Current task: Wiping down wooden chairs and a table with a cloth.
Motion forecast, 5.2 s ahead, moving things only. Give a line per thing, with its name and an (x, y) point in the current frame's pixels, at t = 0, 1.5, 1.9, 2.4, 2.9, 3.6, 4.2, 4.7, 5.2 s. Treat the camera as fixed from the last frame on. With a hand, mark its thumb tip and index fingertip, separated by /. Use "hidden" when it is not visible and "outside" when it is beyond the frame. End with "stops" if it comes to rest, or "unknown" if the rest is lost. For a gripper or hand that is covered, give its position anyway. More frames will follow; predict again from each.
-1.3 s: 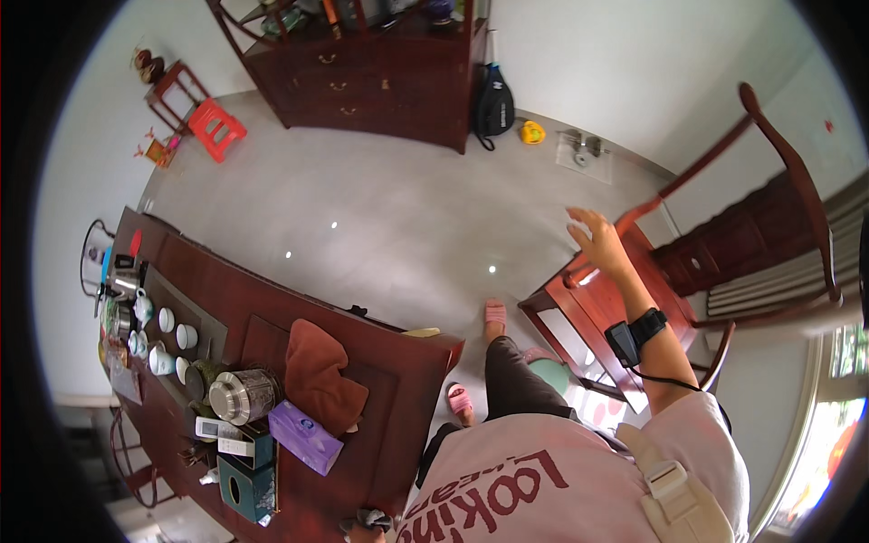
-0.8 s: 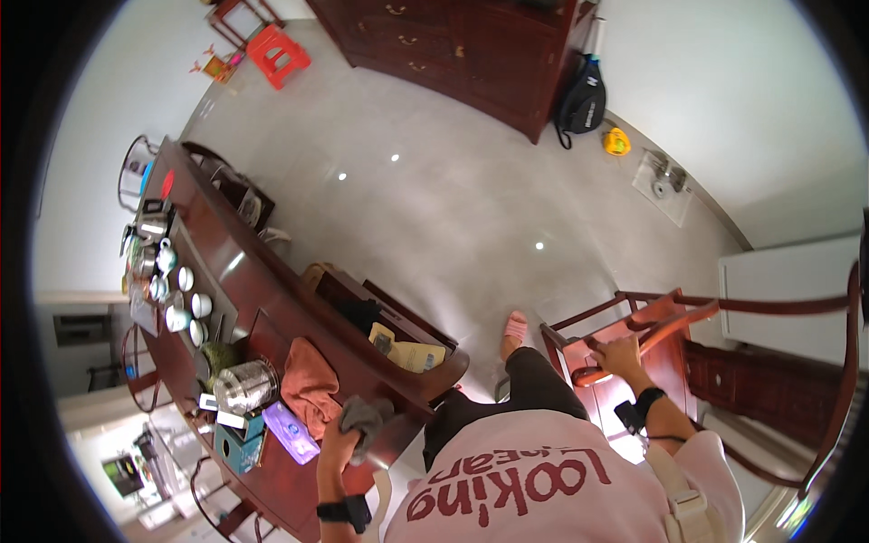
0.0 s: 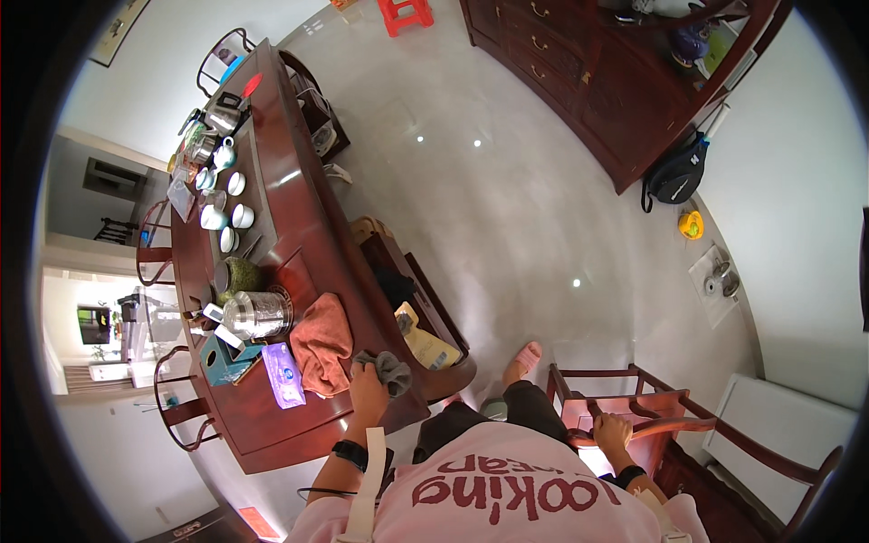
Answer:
grey cleaning cloth: (387, 372) (288, 417) (288, 409) (256, 444) (252, 439) (268, 478) (237, 446) (284, 476) (271, 452)
left hand: (382, 382)/(374, 370) (309, 435)/(287, 418) (302, 429)/(290, 412) (269, 456)/(260, 449) (271, 454)/(259, 448) (319, 504)/(317, 500) (349, 515)/(347, 512) (350, 508)/(348, 504) (400, 518)/(401, 514)
right hand: (601, 417)/(605, 425) (411, 407)/(408, 394) (319, 438)/(311, 433) (276, 452)/(265, 448) (271, 454)/(253, 447) (265, 469)/(260, 473) (244, 442)/(240, 444) (279, 463)/(278, 468) (280, 446)/(269, 450)

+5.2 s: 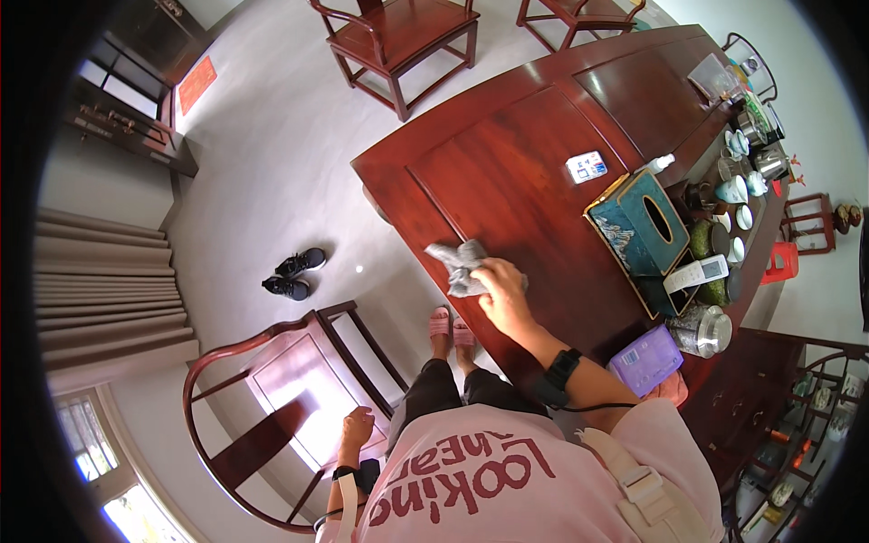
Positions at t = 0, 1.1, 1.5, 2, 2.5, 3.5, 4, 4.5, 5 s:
grey cleaning cloth: (464, 267) (368, 319) (303, 347) (285, 351) (365, 445) (321, 419) (364, 448) (232, 490) (336, 502)
left hand: (370, 416)/(370, 410) (369, 454)/(367, 452) (346, 516)/(346, 535) (341, 521)/(349, 522) (341, 519)/(348, 521) (338, 516)/(345, 520) (338, 514)/(347, 519) (332, 513)/(338, 511) (339, 523)/(341, 526)
right hand: (488, 293)/(476, 274) (373, 302)/(358, 308) (298, 343)/(296, 335) (284, 352)/(275, 342) (369, 442)/(373, 448) (330, 416)/(327, 425) (365, 442)/(369, 445) (235, 482)/(231, 493) (344, 495)/(338, 503)

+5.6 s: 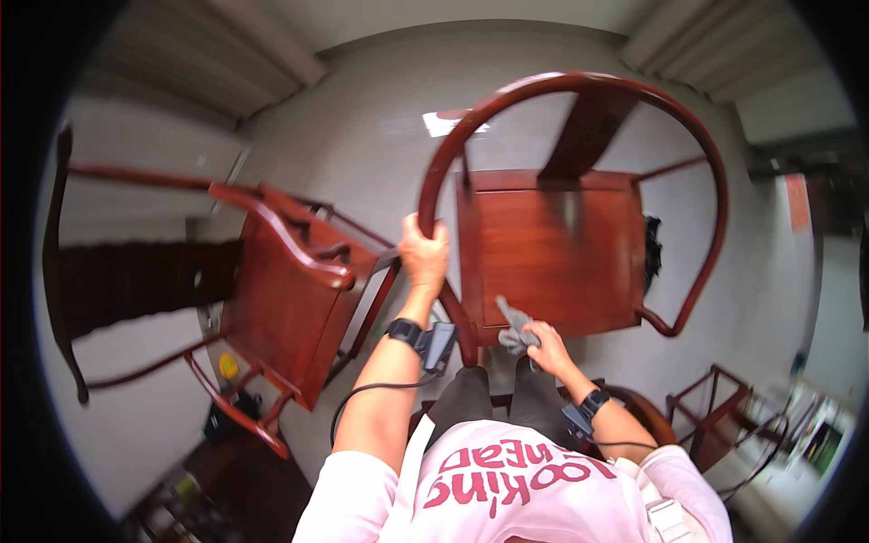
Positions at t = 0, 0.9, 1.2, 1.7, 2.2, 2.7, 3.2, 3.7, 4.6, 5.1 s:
grey cleaning cloth: (516, 329) (639, 401) (706, 457) (656, 485) (728, 430) (755, 437) (752, 431) (763, 444) (760, 456) (738, 455)
left hand: (440, 222)/(419, 214) (392, 213)/(374, 206) (505, 285)/(501, 277) (678, 292)/(673, 283) (732, 257)/(728, 257) (769, 296)/(765, 291) (773, 273)/(769, 271) (804, 325)/(802, 325) (791, 375)/(789, 373) (768, 440)/(766, 439)
right hand: (533, 348)/(526, 330) (641, 410)/(649, 396) (697, 469)/(711, 467) (656, 479)/(662, 484) (733, 432)/(731, 433) (761, 439)/(757, 442) (759, 434)/(753, 437) (768, 447)/(764, 449) (763, 459)/(758, 463) (737, 460)/(730, 460)

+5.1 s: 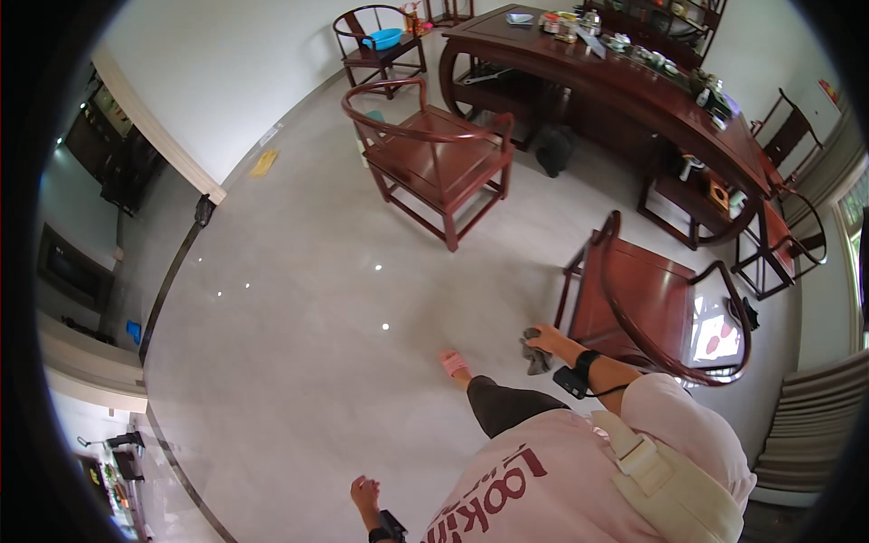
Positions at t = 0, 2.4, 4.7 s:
grey cleaning cloth: (535, 352) (345, 120) hidden
left hand: (366, 481)/(368, 477) (251, 275)/(254, 279) (149, 257)/(151, 258)
right hand: (526, 345)/(530, 333) (326, 172)/(327, 174) (189, 198)/(191, 199)

